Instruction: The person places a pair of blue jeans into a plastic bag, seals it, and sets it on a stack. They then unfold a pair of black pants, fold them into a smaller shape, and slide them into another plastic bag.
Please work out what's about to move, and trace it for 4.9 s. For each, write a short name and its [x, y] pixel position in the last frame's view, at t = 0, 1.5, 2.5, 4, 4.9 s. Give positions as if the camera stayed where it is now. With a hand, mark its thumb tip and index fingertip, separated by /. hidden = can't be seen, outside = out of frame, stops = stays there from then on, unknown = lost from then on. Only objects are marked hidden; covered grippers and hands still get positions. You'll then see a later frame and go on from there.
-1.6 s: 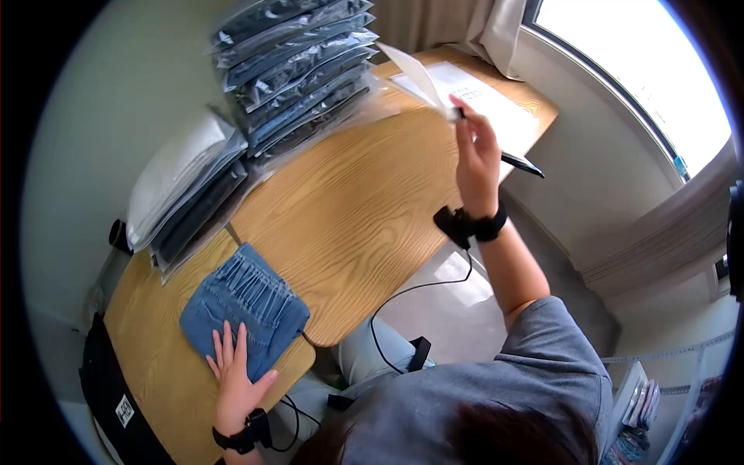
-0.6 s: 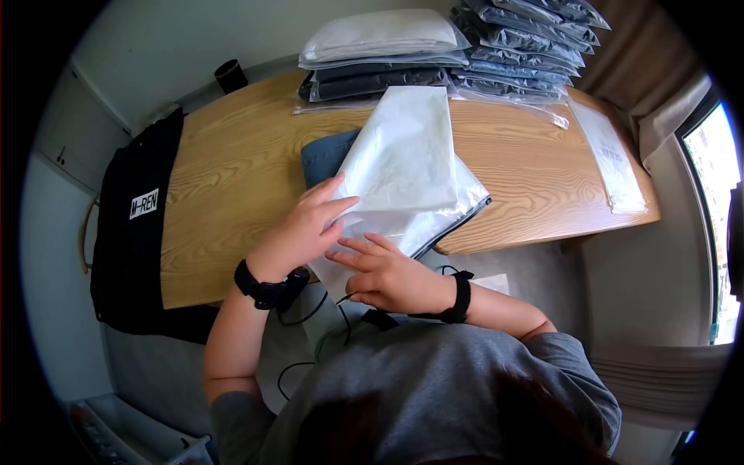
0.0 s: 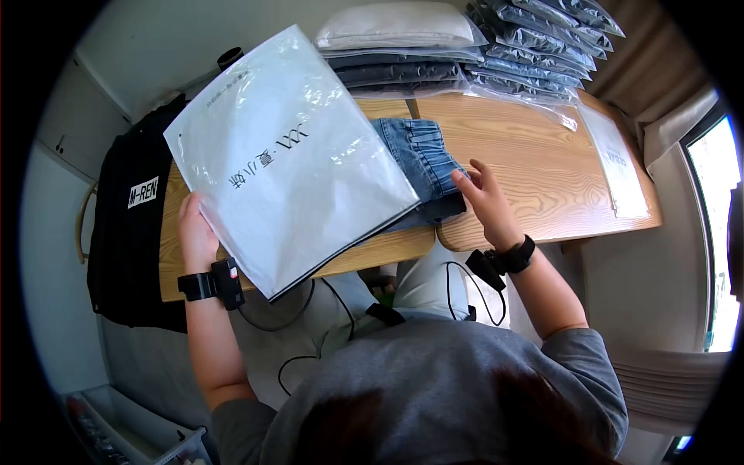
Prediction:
folded blue jeans: [413, 163] [476, 182] [443, 195] [441, 198] [414, 206]
white and clear plastic zip bag: [285, 160] [267, 202] [273, 192] [258, 190] [264, 181]
left hand: [195, 189]/[205, 183] [261, 290]/[259, 276] [308, 252]/[306, 231] [261, 270]/[261, 247] [271, 250]/[275, 204]
right hand: [454, 171]/[465, 163] [544, 206]/[535, 194] [508, 205]/[510, 204] [508, 197]/[494, 197] [491, 218]/[477, 205]

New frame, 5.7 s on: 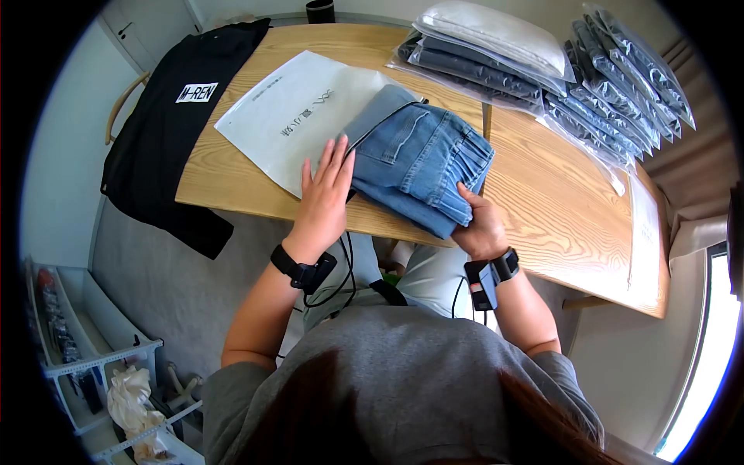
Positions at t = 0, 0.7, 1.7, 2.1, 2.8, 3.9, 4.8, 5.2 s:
folded blue jeans: [413, 160] [365, 151] [351, 157] [381, 191] [424, 195] [434, 193] [394, 194] [383, 206]
white and clear plastic zip bag: [308, 122] [292, 131] [287, 122] [298, 120] [328, 111] [309, 124] [308, 109] [309, 109]
left hand: [332, 191]/[353, 150] [337, 196]/[356, 150] [309, 197]/[323, 154] [287, 193]/[307, 153] [305, 177]/[330, 132] [308, 185]/[334, 144] [302, 176]/[325, 119] [303, 156]/[335, 124]
right hand: [459, 180]/[442, 175] [394, 189]/[386, 181] [392, 169]/[393, 157] [448, 187]/[432, 172] [517, 225]/[506, 228] [484, 195]/[473, 184] [431, 165]/[417, 131] [402, 172]/[390, 142]

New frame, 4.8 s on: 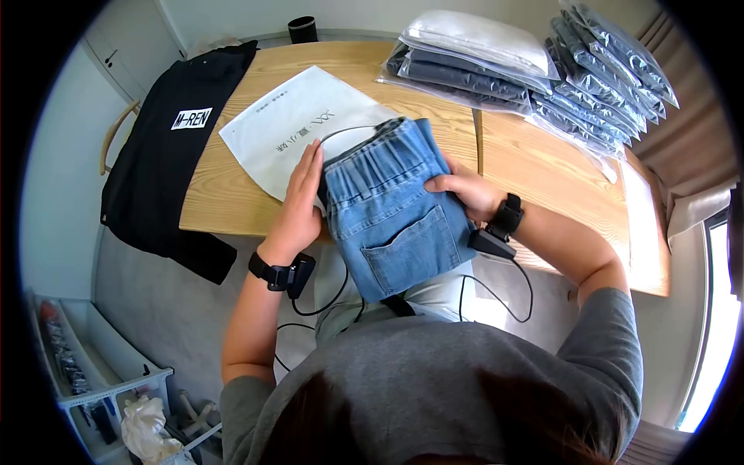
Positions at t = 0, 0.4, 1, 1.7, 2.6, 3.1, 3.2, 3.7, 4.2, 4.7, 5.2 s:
folded blue jeans: [395, 209] [387, 220] [385, 223] [376, 202] [370, 200] [373, 202] [373, 202] [371, 202] [371, 201] [371, 201] [371, 207]
white and clear plastic zip bag: [305, 134] [309, 131] [311, 121] [334, 138] [326, 138] [328, 140] stops
left hand: [304, 200]/[323, 143] [304, 180]/[332, 147] [335, 161]/[375, 143] [311, 221]/[333, 200] [346, 278]/[341, 227] [351, 278]/[341, 230] [349, 277]/[340, 228] [350, 277]/[341, 229] [352, 277]/[340, 230] [352, 277]/[338, 229] [328, 303]/[322, 277]
right hand: [429, 180]/[412, 146] [401, 187]/[386, 158] [397, 187]/[395, 176] [409, 167]/[402, 172] [417, 175]/[409, 173] [473, 199]/[468, 187] [449, 208]/[451, 191] unknown

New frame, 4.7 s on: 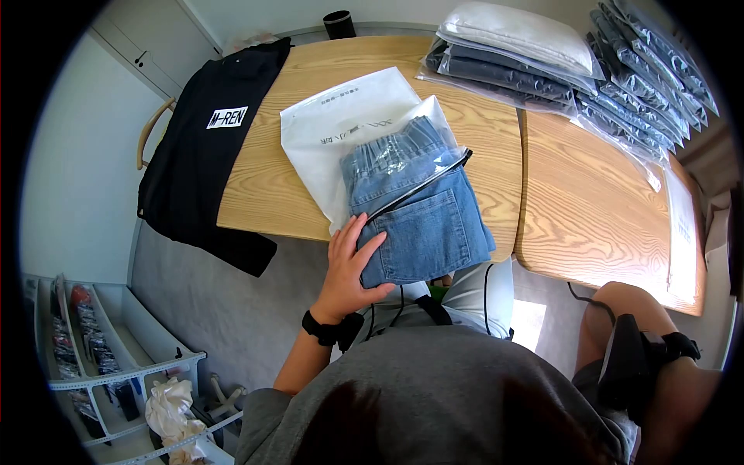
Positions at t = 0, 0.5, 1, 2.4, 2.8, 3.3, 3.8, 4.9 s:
left hand: [393, 281]/[381, 232] [366, 306]/[361, 280] [378, 318]/[379, 311] [468, 317]/[473, 315] [391, 300]/[397, 295] [370, 325]/[382, 304] [349, 302]/[352, 293] [343, 221]/[353, 196]

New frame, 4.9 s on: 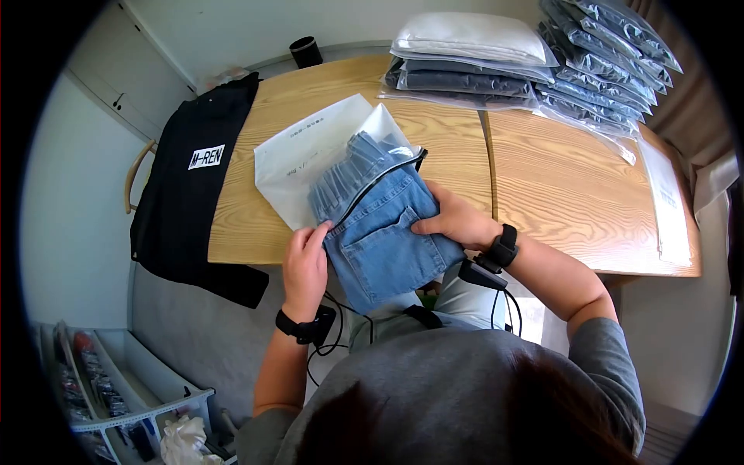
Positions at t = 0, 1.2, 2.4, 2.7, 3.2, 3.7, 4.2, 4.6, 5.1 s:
folded blue jeans: [384, 221] [378, 216] [405, 189] [406, 192] [402, 180] [390, 175] [377, 181] [386, 171] [349, 170]
white and clear plastic zip bag: [335, 160] [335, 170] [378, 157] [380, 158] [380, 162] [371, 164] [367, 166] [385, 170] [370, 185]
left hand: [320, 244]/[326, 219] [318, 263]/[301, 236] [337, 243]/[328, 215] [349, 247]/[339, 234] [362, 247]/[360, 241] [365, 253]/[364, 250] [346, 260]/[344, 256] [377, 267]/[377, 262] [394, 298]/[393, 298]
right hand: [411, 225]/[405, 183] [417, 212]/[402, 192] [442, 192]/[442, 182] [416, 267]/[403, 231] [369, 225]/[362, 188] [430, 188]/[447, 159] [403, 177]/[397, 176] [411, 171]/[400, 169] [365, 169]/[349, 172]

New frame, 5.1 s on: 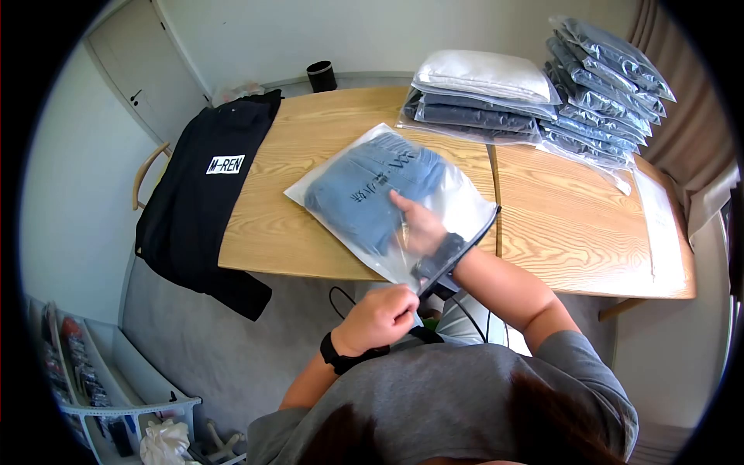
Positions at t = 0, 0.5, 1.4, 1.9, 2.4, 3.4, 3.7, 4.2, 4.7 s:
folded blue jeans: [374, 188] [355, 181] [366, 174] [364, 178] [362, 180] [394, 206] stops
white and clear plastic zip bag: [393, 203] [382, 206] [391, 207] [389, 209] [380, 218] [403, 251] [406, 252] [408, 257] [401, 257]
left hand: [410, 307]/[410, 305] [380, 312]/[379, 314] [384, 315]/[385, 317] [372, 310]/[372, 313] [341, 318]/[327, 317] [330, 253]/[329, 251] [330, 276]/[349, 257] [345, 274]/[358, 261] [340, 279]/[352, 266]
right hand: [388, 190]/[370, 192] [383, 169]/[374, 165] [432, 154]/[427, 156] [408, 176]/[399, 179] [399, 286]/[384, 275] [483, 241]/[477, 237] [494, 267]/[468, 250] [513, 307]/[510, 296] [478, 260]/[449, 243]

